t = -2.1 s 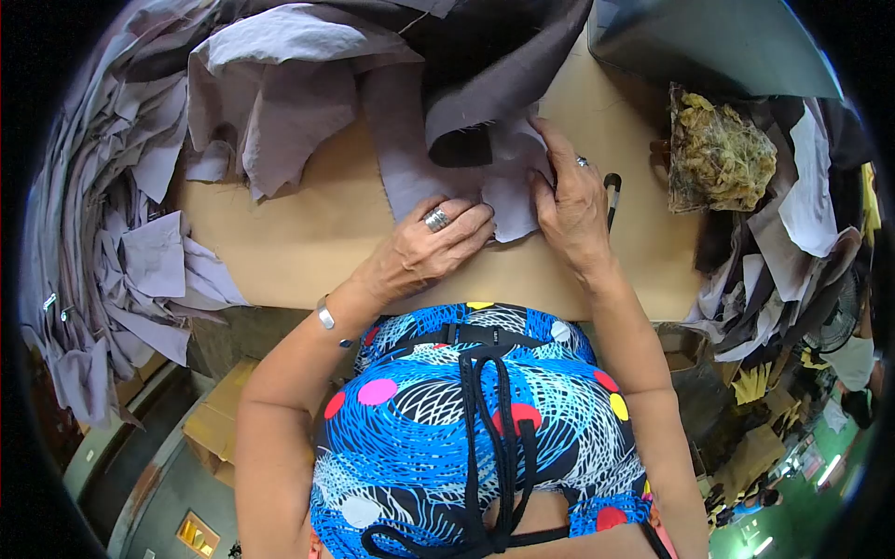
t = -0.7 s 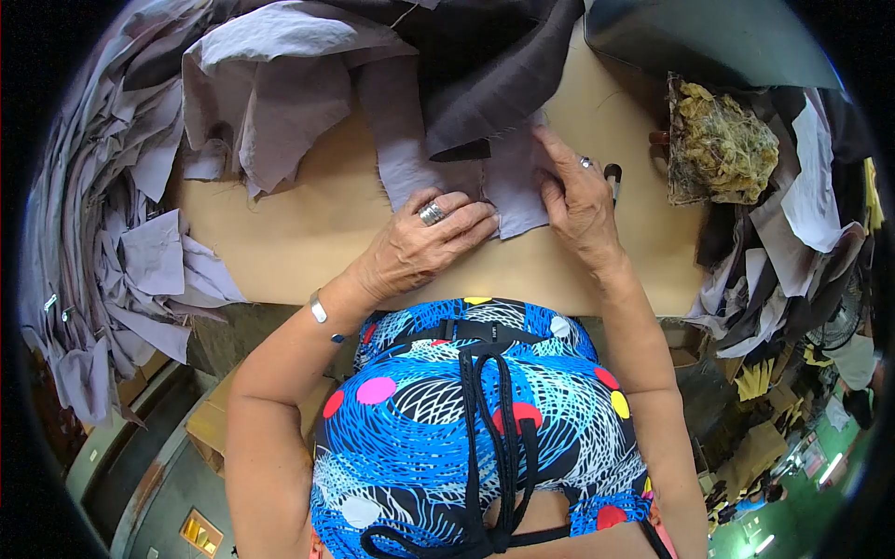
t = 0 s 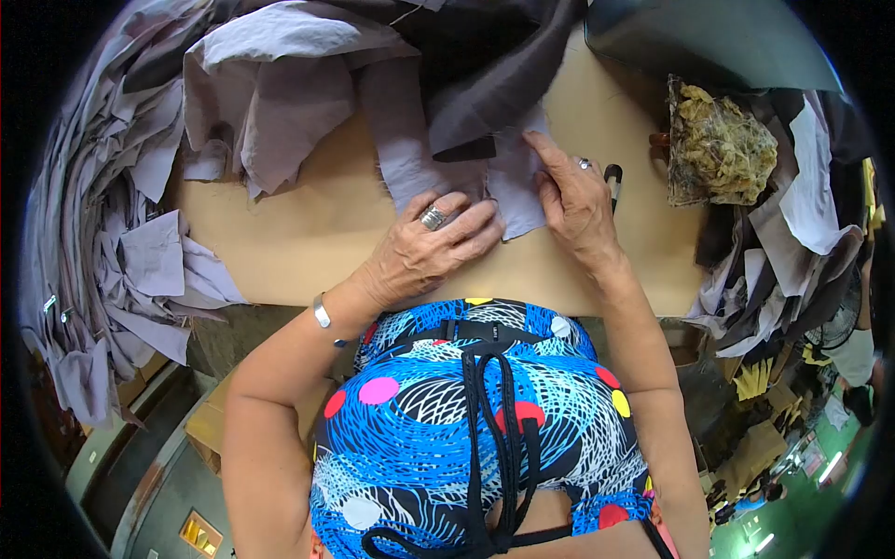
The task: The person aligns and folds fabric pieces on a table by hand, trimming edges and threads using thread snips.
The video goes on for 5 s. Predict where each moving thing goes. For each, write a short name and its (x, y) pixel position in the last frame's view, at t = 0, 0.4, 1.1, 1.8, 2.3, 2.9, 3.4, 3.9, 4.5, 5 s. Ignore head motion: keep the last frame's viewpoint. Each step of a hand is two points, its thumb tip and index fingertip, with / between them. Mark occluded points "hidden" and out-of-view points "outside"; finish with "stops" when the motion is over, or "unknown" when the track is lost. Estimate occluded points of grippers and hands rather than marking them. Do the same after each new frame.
black thread snips: (613, 186) (613, 186) (599, 219) (589, 224) (521, 203) (525, 188) (542, 171) (542, 171) (546, 174) (534, 202)
lavender seamed fabric piece: (473, 173) (476, 174) (490, 170) (489, 162) (491, 161) (490, 163) (486, 147) (482, 129) (489, 137) (497, 144)
dark brown fabric: (489, 63) (489, 63) (489, 63) (489, 63) (489, 63) (489, 63) outside outside outside (427, 10)
left hand: (465, 254)/(497, 221) (464, 258)/(494, 223) (458, 243)/(506, 227) (471, 237)/(507, 217) (474, 232)/(508, 213) (472, 233)/(509, 211) (463, 47)/(480, 31) outside (464, 3)/outside (488, 234)/(515, 206)
right hand: (545, 178)/(526, 131) (542, 165)/(532, 117) (612, 205)/(603, 176) (586, 246)/(576, 219) (545, 217)/(527, 178) (538, 208)/(528, 168) (553, 181)/(546, 145) (553, 186)/(546, 144) (549, 193)/(550, 145) (539, 221)/(542, 176)

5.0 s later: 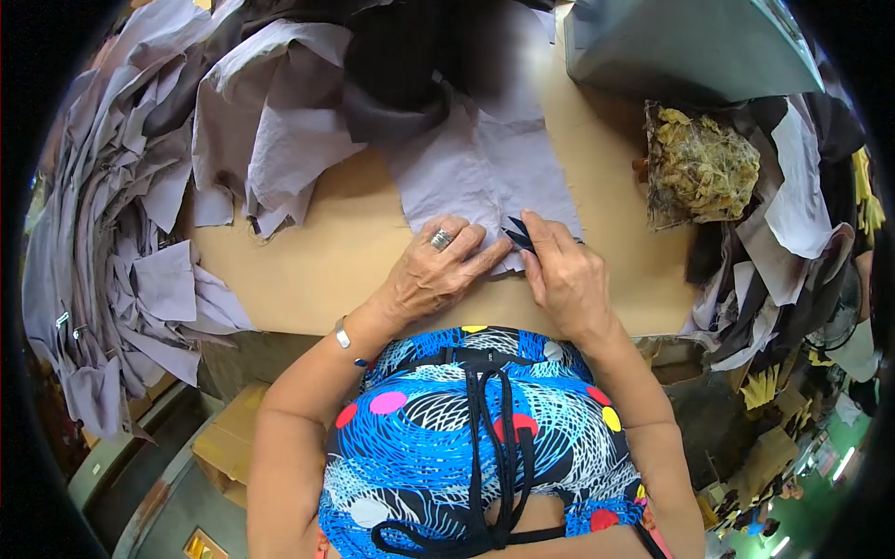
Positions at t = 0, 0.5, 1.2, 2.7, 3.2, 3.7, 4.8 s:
black thread snips: (522, 236) (508, 211) hidden (597, 146) stops
lavender seamed fabric piece: (487, 182) (483, 175) (461, 178) (484, 176) stops
left hand: (481, 266)/(505, 240) (479, 266)/(503, 238) (480, 271)/(504, 243) (467, 245)/(499, 234) (481, 244)/(496, 234) (474, 247)/(499, 234) (468, 255)/(499, 231)
right hand: (528, 253)/(529, 211) (523, 231)/(520, 193) (496, 135)/(494, 127) (555, 186)/(550, 142) (545, 195)/(547, 148) stops

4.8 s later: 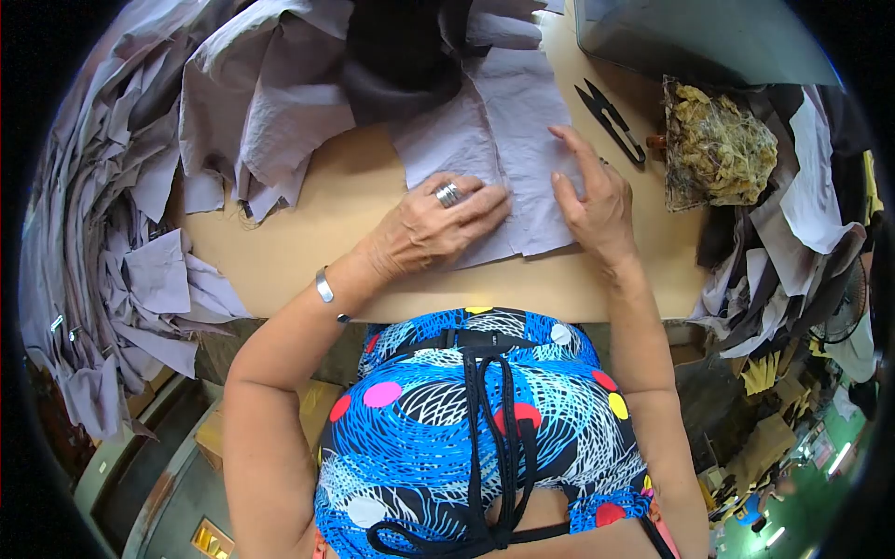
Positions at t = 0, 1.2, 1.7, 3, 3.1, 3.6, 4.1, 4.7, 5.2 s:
lavender seamed fabric piece: (494, 151) (496, 153) (499, 156) (509, 175) (513, 177) (510, 175) (517, 185) (516, 188) (506, 203)
left hand: (473, 234)/(506, 208) (473, 207)/(504, 178) (470, 211)/(504, 180) (475, 208)/(509, 184) (475, 208)/(509, 184) (472, 192)/(505, 165) (476, 204)/(507, 177) (473, 199)/(506, 176) (459, 177)/(497, 156)
right hand: (560, 176)/(555, 125) (564, 151)/(555, 105) (514, 193)/(501, 129) (558, 131)/(549, 80) (559, 132)/(549, 82) (560, 135)/(548, 85) (558, 134)/(552, 78) (550, 138)/(542, 95) (510, 175)/(501, 105)

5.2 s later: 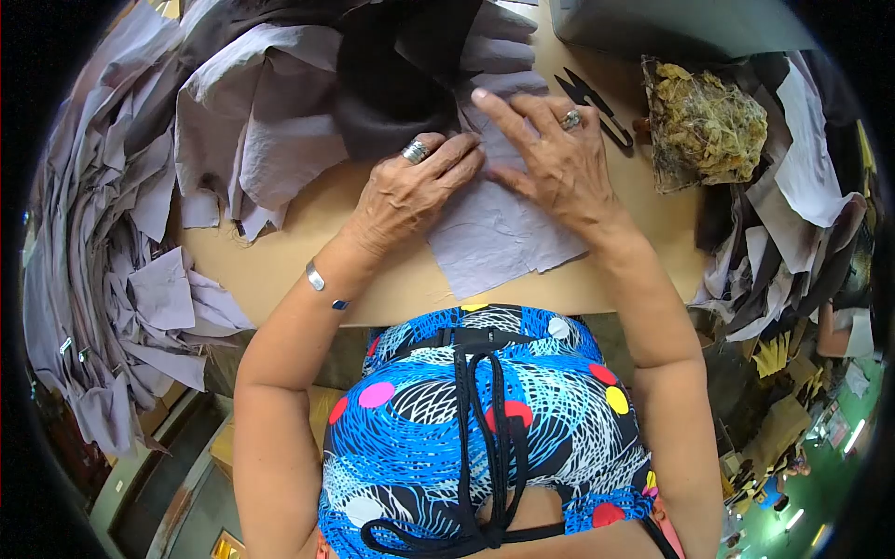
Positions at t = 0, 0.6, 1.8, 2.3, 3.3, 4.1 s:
left hand: (444, 177)/(480, 152) (437, 174)/(466, 148) (459, 156)/(484, 144) (452, 183)/(473, 161) (453, 205)/(494, 186) (448, 184)/(485, 155)
right hand: (495, 170)/(476, 101) (525, 100)/(533, 34) (518, 112)/(532, 44) (525, 130)/(533, 52) (529, 133)/(510, 62) (525, 116)/(513, 51)

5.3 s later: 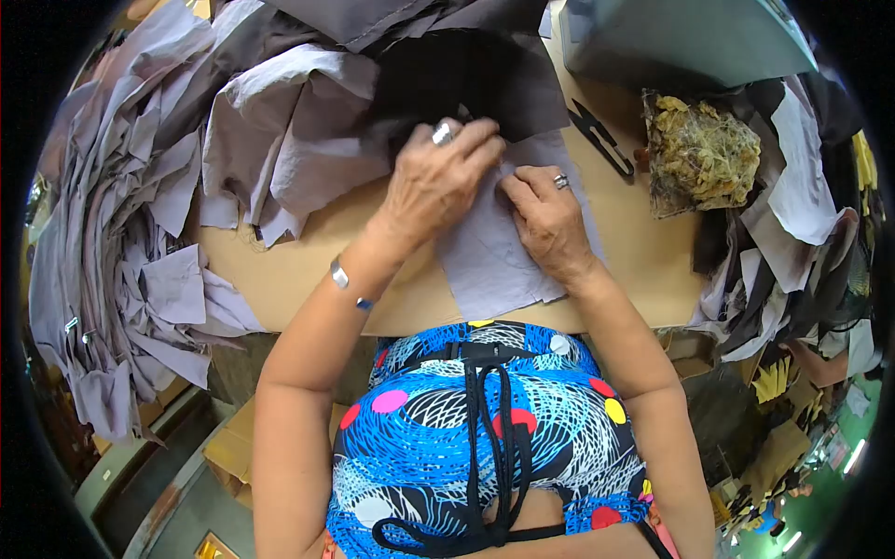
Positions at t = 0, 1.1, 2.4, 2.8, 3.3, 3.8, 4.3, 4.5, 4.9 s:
lavender seamed fabric piece: (498, 217) (494, 194) (513, 200) (512, 204) (517, 219) stops
dark brown fabric: (441, 77) (400, 34) (412, 83) stops
left hand: (468, 160)/(487, 142) (434, 94)/(418, 83) (469, 202)/(490, 188) (475, 204)/(495, 193) (474, 221)/(489, 207) (470, 228)/(492, 209) stops
right hand: (516, 198)/(505, 181) (520, 205)/(501, 174) (505, 235)/(495, 216) (507, 238)/(500, 224) (529, 197)/(527, 172) (534, 161)/(546, 152) stops

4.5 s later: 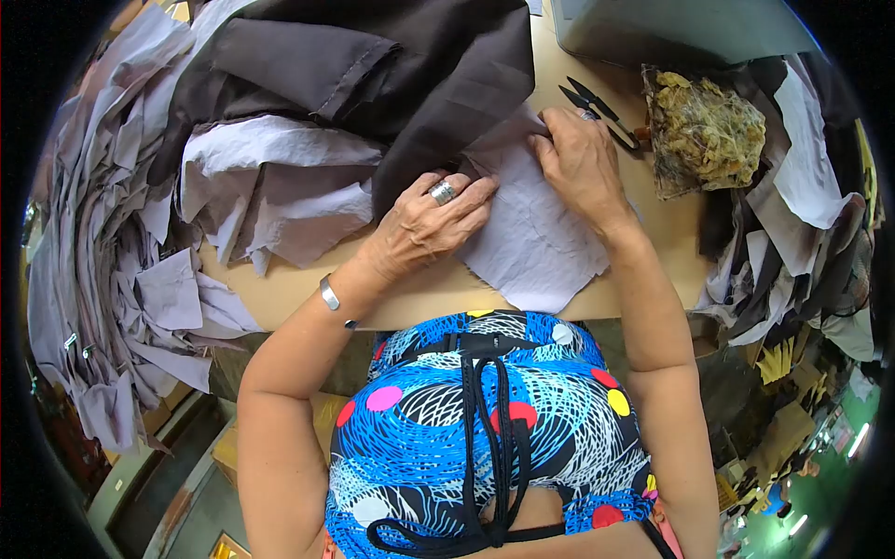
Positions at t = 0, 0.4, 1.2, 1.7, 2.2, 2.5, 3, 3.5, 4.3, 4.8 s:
lavender seamed fabric piece: (520, 204) (521, 205) (520, 201) (518, 202) (501, 204) (487, 198) (483, 195) stops
dark brown fabric: (399, 70) (399, 70) (399, 70) (399, 70) (399, 70) (385, 67) (385, 61) (382, 62) (379, 56) (381, 51)
left hand: (468, 218)/(485, 202) (466, 213)/(486, 199) (464, 210)/(478, 194) (463, 212)/(471, 197) (456, 203)/(473, 185) (438, 169)/(451, 143) (425, 149)/(439, 127) (417, 142)/(427, 123) (429, 117)/(408, 101) (425, 102)/(421, 96)
right hand: (536, 136)/(544, 129) (533, 136)/(543, 127) (518, 128)/(533, 124) (510, 123)/(527, 121) (503, 164)/(497, 146) (496, 187)/(479, 163) (494, 185)/(475, 163) (491, 188)/(472, 158) (484, 179)/(458, 148) (484, 177)/(461, 150)

